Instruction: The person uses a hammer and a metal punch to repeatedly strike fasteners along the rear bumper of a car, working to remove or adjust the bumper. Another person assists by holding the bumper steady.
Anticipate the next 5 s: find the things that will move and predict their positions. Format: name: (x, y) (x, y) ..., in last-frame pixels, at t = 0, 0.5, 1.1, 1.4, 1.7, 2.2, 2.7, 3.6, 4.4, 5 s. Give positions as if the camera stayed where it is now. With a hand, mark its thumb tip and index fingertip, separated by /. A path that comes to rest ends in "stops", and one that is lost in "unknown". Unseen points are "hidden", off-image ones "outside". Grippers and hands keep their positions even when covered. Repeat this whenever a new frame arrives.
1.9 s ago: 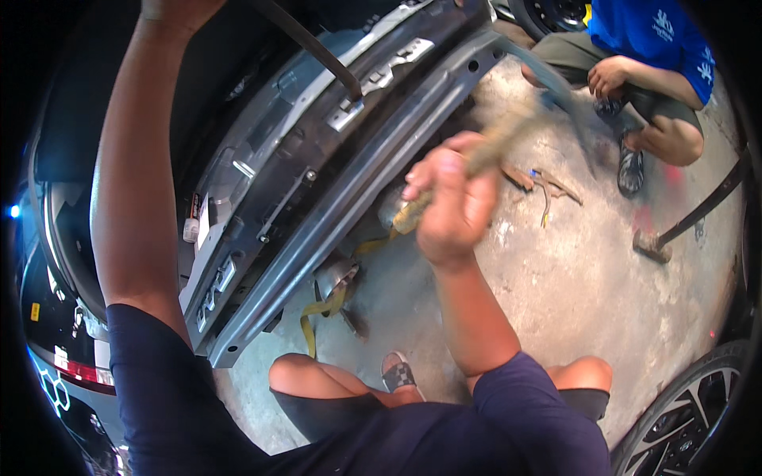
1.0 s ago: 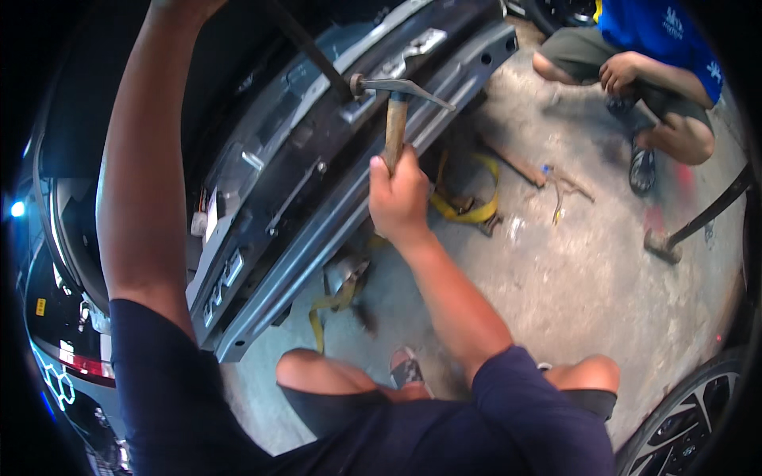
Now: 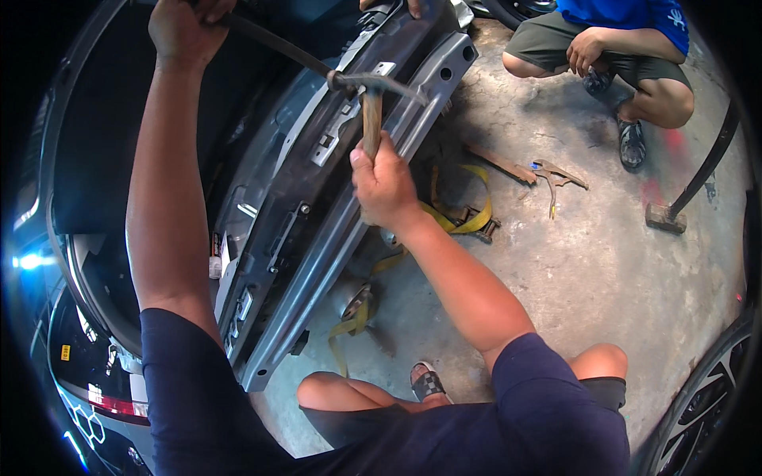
wooden-handled pick hammer: (371, 125) (379, 147) (597, 129) (433, 78) (446, 132) (383, 139) (508, 187) (706, 173) (309, 47) (440, 37)
long dark metal punch bar: (244, 26) (245, 35) (245, 38) (250, 32) (252, 30) (251, 32) (58, 168) outside outside outside
right hand: (358, 154)/(366, 148) (365, 162)/(369, 164) (567, 112)/(538, 87) (406, 104)/(407, 109) (417, 143)/(411, 134) (370, 153)/(374, 152) (489, 208)/(498, 204) unknown

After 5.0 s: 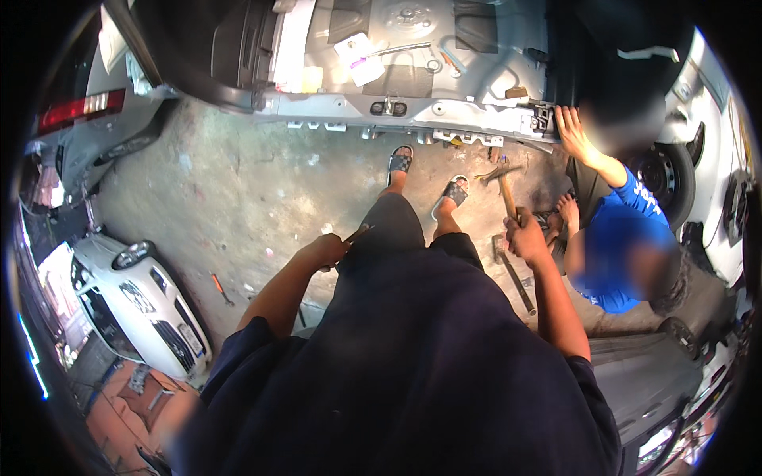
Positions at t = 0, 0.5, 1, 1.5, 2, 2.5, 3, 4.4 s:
wooden-handled pick hammer: (508, 200) (482, 258) (438, 170) (414, 253) (423, 255) (441, 218) (450, 183) (455, 174)
long dark metal punch bar: (333, 252) (366, 128) (395, 69) (434, 50) (422, 46) (406, 35) (384, 28) (339, 36)
left hand: (345, 242)/(338, 247) (371, 142)/(363, 137) (403, 91)/(402, 82) (435, 70)/(437, 62) (423, 62)/(427, 54) (407, 48)/(415, 39) (384, 38)/(389, 29) (341, 41)/(345, 33)
right hand: (507, 220)/(511, 218) (477, 254)/(474, 251) (437, 160)/(434, 156) (423, 231)/(423, 227) (423, 238)/(425, 237) (429, 200)/(429, 201) (434, 172)/(431, 171) (444, 168)/(440, 167)

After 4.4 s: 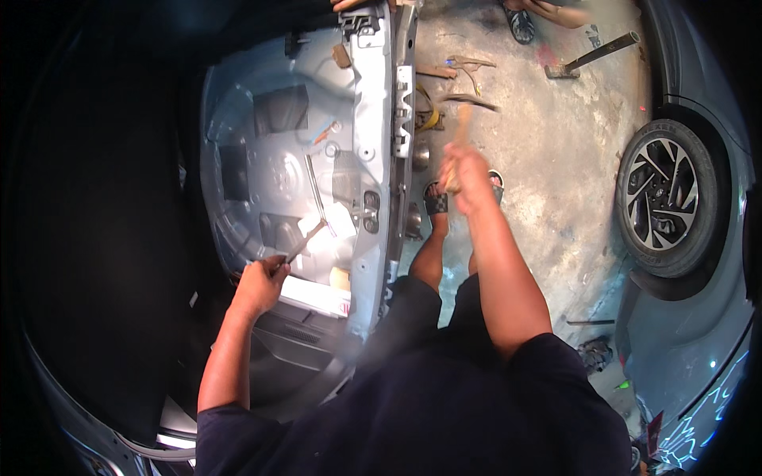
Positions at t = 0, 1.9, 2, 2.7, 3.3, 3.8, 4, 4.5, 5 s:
wooden-handled pick hammer: (460, 133) (431, 118) (434, 119) (442, 131) (439, 156) (430, 189) (432, 182) (459, 151) (422, 150)
long dark metal punch bar: (280, 267) (308, 267) (308, 266) (315, 248) (323, 258) (322, 255) (328, 234) (307, 161) (328, 168)
left hand: (284, 266)/(279, 259) (323, 269)/(319, 253) (323, 270)/(319, 253) (330, 255)/(326, 238) (338, 259)/(335, 241) (337, 252)/(335, 232) (337, 241)/(337, 217) (349, 160)/(355, 141) (362, 160)/(366, 147)
right hand: (451, 148)/(450, 153) (441, 132)/(429, 119) (443, 131)/(433, 119) (443, 149)/(441, 137) (442, 174)/(437, 160) (440, 201)/(431, 187) (443, 200)/(437, 185) (455, 180)/(465, 158) (418, 174)/(428, 150)

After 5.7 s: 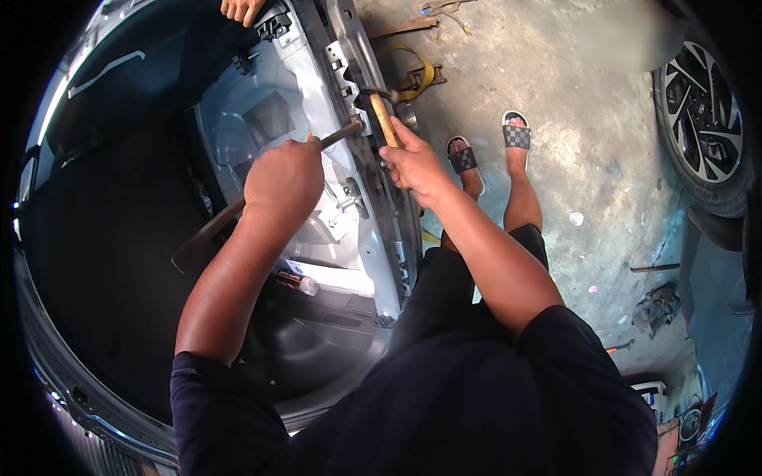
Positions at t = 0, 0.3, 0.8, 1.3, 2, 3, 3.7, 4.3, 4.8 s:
wooden-handled pick hammer: (385, 124) (423, 119) (381, 97) (395, 100) (359, 61) (418, 66) (410, 61) (396, 66) (394, 60)
long dark metal punch bar: (274, 181) (245, 161) (225, 119) (250, 187) (322, 290) (388, 255) (421, 89) (417, 82) (411, 83)
left hand: (303, 159)/(311, 146) (289, 137)/(296, 127) (273, 100)/(280, 89) (288, 168)/(293, 148) (346, 273)/(351, 257) (401, 248)/(402, 235) (417, 78)/(428, 81) (410, 70)/(423, 77) (402, 68)/(413, 74)
right hand: (391, 149)/(400, 121) (410, 139)/(426, 116) (377, 119)/(388, 94) (386, 122)/(394, 95) (393, 89)/(379, 55) (435, 110)/(436, 80) (441, 93)/(435, 66) (439, 96)/(410, 63) (429, 91)/(386, 64)

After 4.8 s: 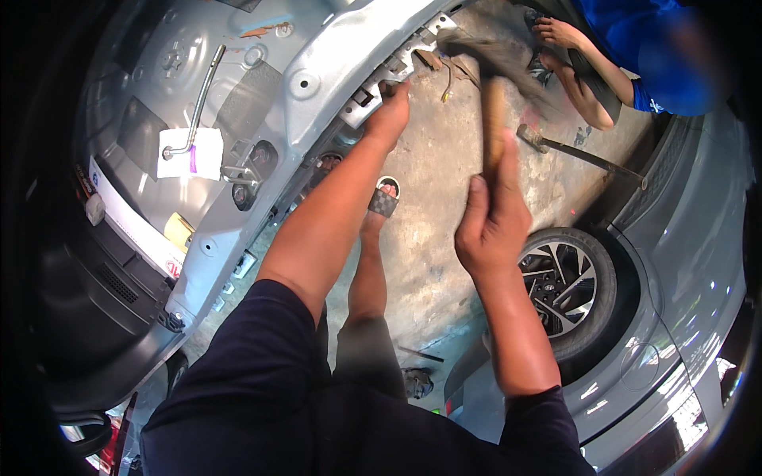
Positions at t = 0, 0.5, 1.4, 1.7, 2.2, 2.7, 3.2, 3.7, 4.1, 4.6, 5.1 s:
wooden-handled pick hammer: (494, 125) (444, 133) (441, 139) (447, 149) (474, 159) (484, 210) (391, 152) (373, 150) (376, 165) (372, 154) (370, 153)
long dark metal punch bar: (387, 98) (384, 97) (378, 96) (374, 94) (377, 118) (338, 271) outside outside outside outside outside
left hand: (401, 81)/(397, 92) (398, 78)/(390, 81) (390, 77)/(388, 86) (379, 79)/(386, 81) (397, 118)/(393, 136) (401, 275)/(378, 224) (372, 62)/(361, 44) (374, 65)/(356, 52) (381, 62)/(367, 44) (392, 65)/(374, 46) (369, 69)/(347, 53)
right hand: (471, 173)/(493, 123) (456, 193)/(465, 137) (444, 195)/(453, 143) (441, 196)/(452, 142) (461, 202)/(470, 166) (475, 227)/(465, 208) (394, 160)/(394, 139) (381, 167)/(371, 134) (377, 172)/(372, 146) (383, 171)/(371, 136) (381, 171)/(371, 139)

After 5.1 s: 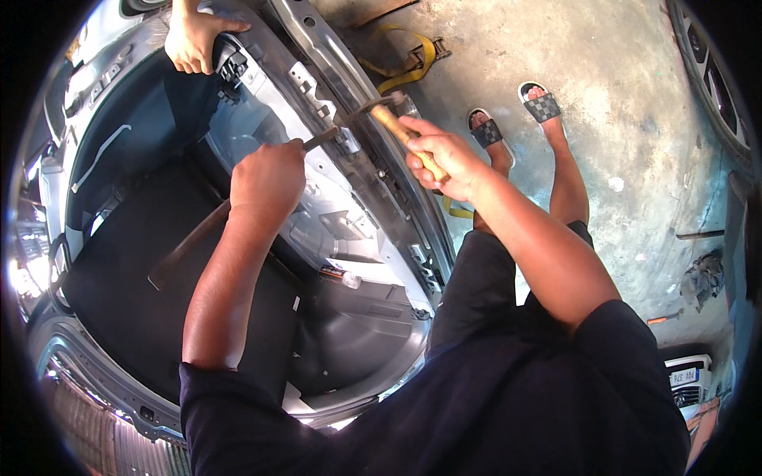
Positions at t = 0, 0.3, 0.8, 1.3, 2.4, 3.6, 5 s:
wooden-handled pick hammer: (402, 134) (413, 134) (412, 134) (411, 142) (466, 118) (413, 77) (323, 177)
long dark metal punch bar: (244, 190) (250, 194) (241, 182) (256, 201) (324, 232) (428, 263) (349, 210)
left hand: (302, 154)/(298, 154) (302, 152)/(299, 149) (297, 139)/(293, 139) (310, 159)/(306, 158) (354, 186)/(352, 192) (436, 256)/(434, 251) (356, 215)/(344, 201)
right hand: (410, 141)/(403, 121) (408, 143)/(403, 123) (413, 145)/(401, 126) (420, 150)/(406, 131) (473, 157)/(456, 122) (401, 129)/(418, 119) (413, 270)/(409, 244)

